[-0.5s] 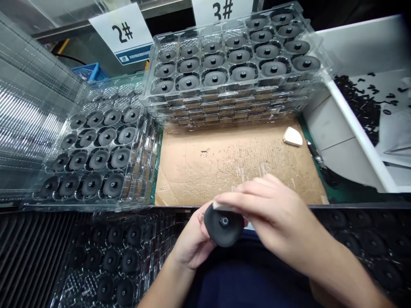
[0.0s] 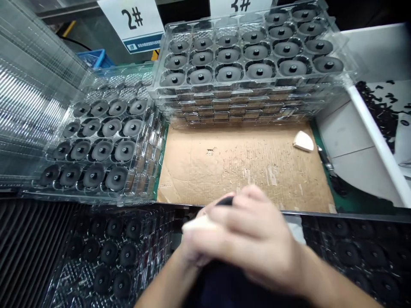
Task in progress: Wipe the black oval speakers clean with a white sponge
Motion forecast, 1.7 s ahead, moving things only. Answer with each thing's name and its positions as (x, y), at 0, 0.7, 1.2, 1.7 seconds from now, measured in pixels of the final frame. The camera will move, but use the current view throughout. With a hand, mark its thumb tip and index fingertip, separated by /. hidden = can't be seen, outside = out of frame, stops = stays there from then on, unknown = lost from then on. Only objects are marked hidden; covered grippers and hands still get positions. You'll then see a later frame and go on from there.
black oval speaker: (222, 214) (201, 209) (221, 229) hidden
white sponge: (198, 226) (184, 221) (247, 236) hidden
left hand: (223, 216)/(226, 199) (201, 226)/(201, 191) (221, 258)/(221, 198) unknown
right hand: (229, 218)/(205, 220) (203, 227)/(185, 216) (255, 241)/(233, 230) (291, 236)/(252, 229)

